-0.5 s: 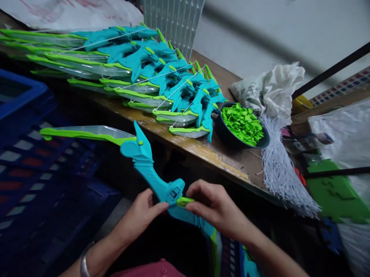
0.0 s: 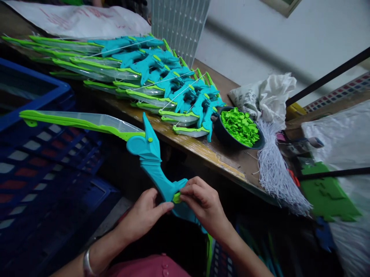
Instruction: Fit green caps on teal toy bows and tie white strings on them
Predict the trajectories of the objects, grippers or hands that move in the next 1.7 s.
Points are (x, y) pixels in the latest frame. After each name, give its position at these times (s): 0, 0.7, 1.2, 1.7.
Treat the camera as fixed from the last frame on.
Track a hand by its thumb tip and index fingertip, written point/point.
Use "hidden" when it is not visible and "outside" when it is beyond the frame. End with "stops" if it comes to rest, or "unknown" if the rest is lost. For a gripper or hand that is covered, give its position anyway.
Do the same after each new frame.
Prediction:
teal toy bow with green limbs: (166, 191) (166, 203) (167, 199) (167, 196)
small green plastic cap: (177, 198) (175, 206) (171, 206) (166, 207)
left hand: (173, 202)/(171, 199) (174, 210)/(172, 206) unknown
right hand: (182, 195)/(179, 196) (172, 207)/(176, 198) (218, 181)/(213, 181) unknown

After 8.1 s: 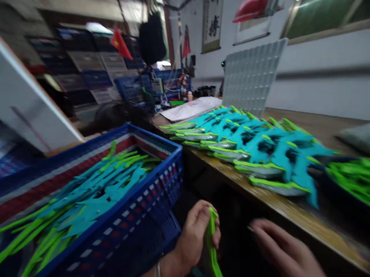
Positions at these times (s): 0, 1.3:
teal toy bow with green limbs: (213, 258) outside
left hand: (208, 205)/(214, 216) (194, 214)/(205, 229)

